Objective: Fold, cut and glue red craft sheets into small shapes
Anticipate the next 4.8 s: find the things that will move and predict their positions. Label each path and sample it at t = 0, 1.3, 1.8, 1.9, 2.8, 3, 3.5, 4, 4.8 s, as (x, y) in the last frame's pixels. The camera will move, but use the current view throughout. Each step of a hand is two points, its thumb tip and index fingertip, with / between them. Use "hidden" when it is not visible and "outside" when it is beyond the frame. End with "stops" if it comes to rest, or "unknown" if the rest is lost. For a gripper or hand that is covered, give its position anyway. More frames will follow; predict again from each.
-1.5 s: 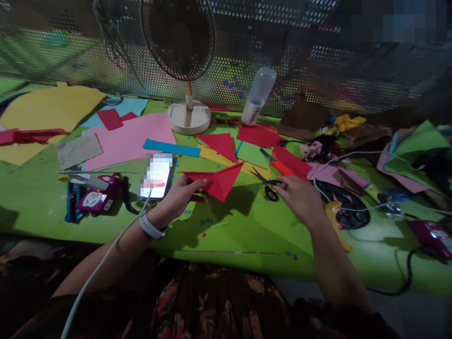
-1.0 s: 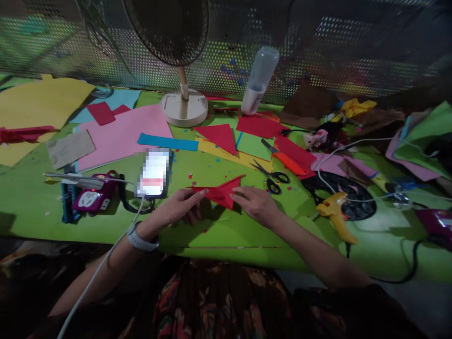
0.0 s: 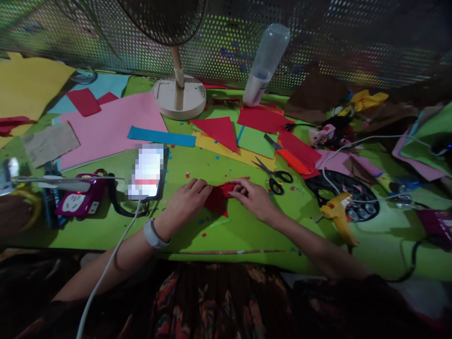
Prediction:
left hand: (206, 194)/(212, 190) (209, 207)/(218, 198) (209, 211)/(217, 202) (209, 211)/(218, 202) (210, 210)/(219, 201) (209, 211)/(219, 200) (211, 211)/(220, 197) (222, 217)/(223, 198) (221, 216)/(219, 206)

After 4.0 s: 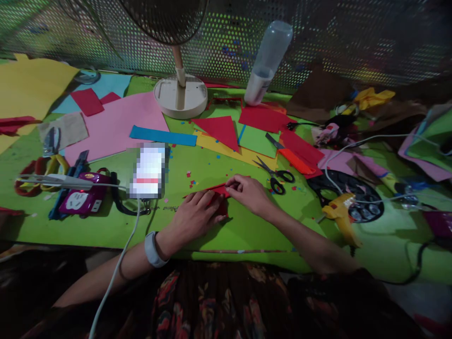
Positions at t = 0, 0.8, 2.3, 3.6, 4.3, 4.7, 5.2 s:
right hand: (227, 189)/(227, 187) (228, 198)/(226, 187) (227, 210)/(226, 190) (233, 193)/(231, 191) (232, 192)/(231, 193) stops

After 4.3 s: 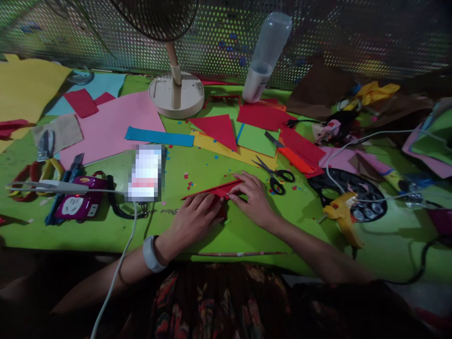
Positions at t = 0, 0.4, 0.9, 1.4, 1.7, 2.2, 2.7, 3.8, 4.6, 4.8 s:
left hand: (221, 217)/(223, 200) (220, 216)/(224, 200) (221, 217)/(222, 200) (220, 216)/(222, 199) (221, 217)/(222, 200) (223, 221)/(220, 204) (225, 223)/(219, 206) (223, 219)/(222, 202) (232, 203)/(217, 217) (228, 205)/(215, 218)
right hand: (230, 193)/(230, 194) (228, 193)/(231, 194) (227, 193)/(231, 196) (227, 193)/(231, 196) (227, 194)/(231, 196) (226, 194)/(231, 192) (231, 194)/(239, 196) (230, 201)/(241, 200) stops

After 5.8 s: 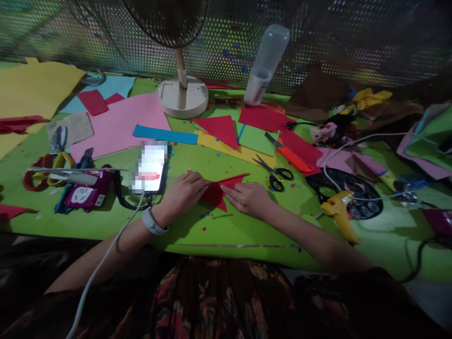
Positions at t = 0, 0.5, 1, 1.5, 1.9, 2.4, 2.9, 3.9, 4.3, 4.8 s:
left hand: (207, 187)/(210, 185) (203, 186)/(210, 183) (201, 186)/(208, 182) (199, 186)/(206, 182) (200, 188)/(210, 181) (211, 201)/(212, 194) (210, 206)/(212, 193) (207, 197)/(210, 194) (211, 204)/(211, 196) (208, 199)/(212, 194)
right hand: (227, 197)/(220, 187) (234, 201)/(229, 194) (237, 206)/(227, 205) (244, 188)/(235, 179) (226, 196)/(220, 187) (226, 196)/(220, 186) (225, 200)/(220, 183) (225, 194)/(219, 183) (222, 199)/(220, 182) (220, 195)/(221, 183)

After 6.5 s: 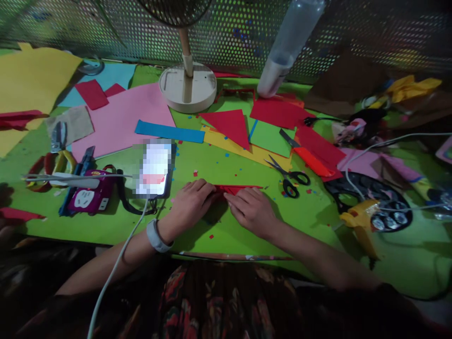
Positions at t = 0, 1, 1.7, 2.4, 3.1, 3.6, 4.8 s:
folded red craft sheet: (222, 191) (222, 192) (228, 190) (231, 190) (231, 189) (231, 190) (222, 192)
left hand: (216, 194)/(215, 194) (219, 234)/(224, 202) (227, 237)/(230, 201) (223, 233)/(231, 199) (223, 233)/(231, 198) (225, 235)/(232, 197) (210, 224)/(211, 203)
right hand: (231, 203)/(224, 195) (232, 204)/(225, 191) (247, 204)/(236, 194) (246, 204)/(236, 194) (246, 204)/(235, 194) (247, 205)/(234, 194) (229, 202)/(238, 205)

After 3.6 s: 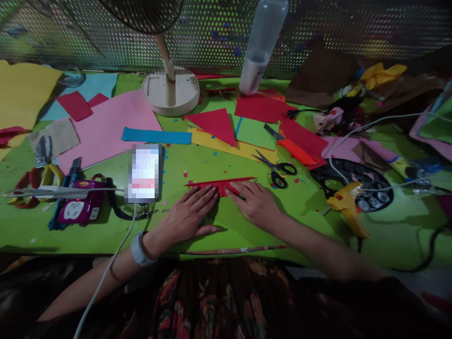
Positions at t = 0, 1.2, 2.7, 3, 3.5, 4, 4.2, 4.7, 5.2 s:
folded red craft sheet: (221, 187) (212, 190) (215, 191) (222, 185) (225, 182) stops
left hand: (219, 231)/(222, 194) (203, 222)/(203, 202) (205, 189)/(208, 180) (210, 194)/(212, 187) (211, 205)/(224, 194) stops
right hand: (238, 200)/(225, 191) (221, 199)/(229, 201) (228, 195)/(224, 189) (227, 201)/(223, 193) (231, 195)/(225, 190) (237, 193)/(228, 189) (236, 191)/(227, 190) (236, 191)/(225, 191) (233, 190)/(225, 187)

